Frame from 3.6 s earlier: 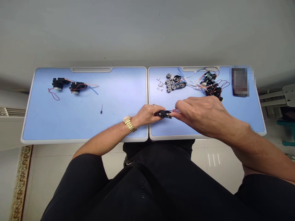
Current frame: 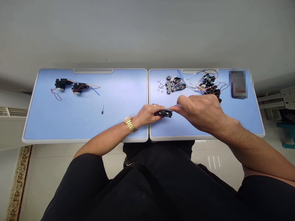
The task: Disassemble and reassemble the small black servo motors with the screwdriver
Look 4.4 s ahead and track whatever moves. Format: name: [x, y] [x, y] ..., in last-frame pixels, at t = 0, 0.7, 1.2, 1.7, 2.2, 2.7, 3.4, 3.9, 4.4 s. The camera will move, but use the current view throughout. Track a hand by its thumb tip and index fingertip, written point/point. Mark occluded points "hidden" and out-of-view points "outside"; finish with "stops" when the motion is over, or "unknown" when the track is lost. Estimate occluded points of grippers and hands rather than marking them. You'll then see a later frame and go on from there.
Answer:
right hand: [172, 106]/[182, 109] [174, 103]/[182, 108] [174, 112]/[176, 113] [175, 105]/[177, 109] [174, 107]/[178, 108] [174, 105]/[182, 107] [175, 107]/[176, 109] [175, 105]/[182, 108] [172, 107]/[181, 110]

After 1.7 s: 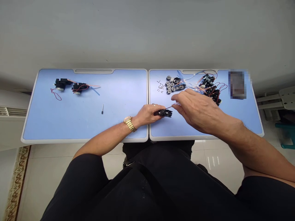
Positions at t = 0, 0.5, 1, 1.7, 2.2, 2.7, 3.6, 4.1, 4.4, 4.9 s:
thin screwdriver with red collar: [174, 106] [173, 106] [173, 105] [173, 106] [173, 106] [173, 108] [175, 108] [191, 95] [178, 98] [176, 99]
right hand: [175, 105]/[177, 108] [174, 107]/[178, 108] [174, 104]/[182, 107] [175, 107]/[176, 109] [174, 105]/[182, 108] [172, 107]/[181, 110] [177, 108]/[183, 113] [189, 98]/[189, 99] [179, 99]/[178, 98] [177, 99]/[176, 97]

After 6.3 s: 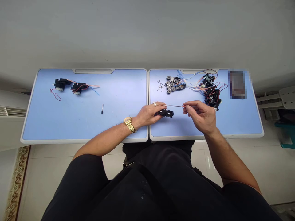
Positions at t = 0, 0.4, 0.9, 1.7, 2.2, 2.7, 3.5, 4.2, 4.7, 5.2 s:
black servo motor assembly: [165, 114] [165, 114] [166, 115] [165, 113] [162, 107] [159, 100] [145, 83] [141, 82] [142, 83] [139, 80]
thin screwdriver with red collar: [183, 107] [182, 107] [179, 107] [187, 106] [191, 109] [187, 115] [188, 115] stops
left hand: [161, 114]/[167, 109] [160, 114]/[167, 110] [160, 115]/[167, 111] [160, 114]/[165, 110] [160, 110]/[163, 105] [161, 106]/[161, 100] [150, 88]/[152, 88] [148, 81]/[150, 87] [142, 85]/[151, 85] [138, 78]/[147, 84]
right hand: [186, 107]/[183, 106] [186, 108]/[181, 107] [184, 110]/[178, 109] [191, 109]/[184, 108] [193, 111]/[189, 109] [189, 116]/[187, 114] [190, 115]/[187, 114] stops

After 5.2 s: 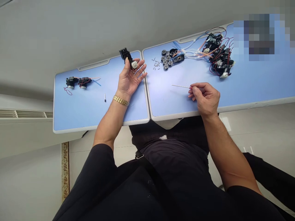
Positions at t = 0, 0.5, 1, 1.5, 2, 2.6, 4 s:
black servo motor assembly: [127, 58] [132, 63] [134, 63] [138, 68] [141, 69] [141, 69] [149, 77]
thin screwdriver with red collar: [190, 88] [190, 88] [190, 88] [173, 85] [169, 85] [172, 85] [182, 81]
left hand: [125, 55]/[138, 62] [131, 56]/[136, 68] [130, 56]/[138, 67] [134, 63]/[144, 74] [138, 62]/[144, 75] [136, 62]/[144, 74] [148, 81]/[154, 86]
right hand: [191, 87]/[190, 87] [191, 87]/[190, 87] [191, 87]/[190, 88] [176, 89]/[175, 85] [171, 88]/[169, 85] [174, 88]/[173, 85] [183, 80]/[182, 80]

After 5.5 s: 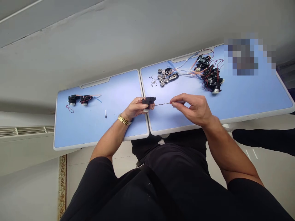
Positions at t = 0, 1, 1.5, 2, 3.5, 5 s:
black servo motor assembly: [148, 101] [154, 105] [156, 107] [157, 106] [152, 101] [154, 100]
left hand: [147, 107]/[151, 108] [157, 112]/[152, 112] [159, 113]/[154, 112] [159, 113]/[155, 111] [156, 108]/[157, 105] [154, 103]/[156, 97]
right hand: [172, 105]/[170, 105] [170, 104]/[171, 102] [171, 104]/[172, 102] [171, 104]/[172, 102] [170, 101]/[171, 100] [169, 99]/[168, 98]

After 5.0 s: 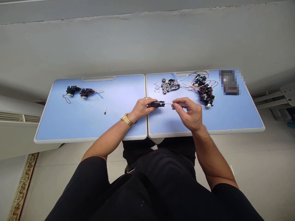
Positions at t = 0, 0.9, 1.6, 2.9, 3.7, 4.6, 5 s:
thin screwdriver with red collar: [172, 104] [172, 104] [171, 103] [167, 104] [162, 97] stops
left hand: [156, 107]/[159, 102] [156, 107]/[159, 103] [156, 108]/[159, 103] [155, 109]/[159, 105] [157, 106]/[157, 104] [157, 109]/[158, 108] [157, 109]/[158, 108]
right hand: [174, 104]/[172, 103] [173, 105]/[171, 104] [173, 105]/[171, 103] [169, 106]/[169, 106] [163, 97]/[162, 98] [159, 98]/[162, 97] [160, 96]/[164, 95]

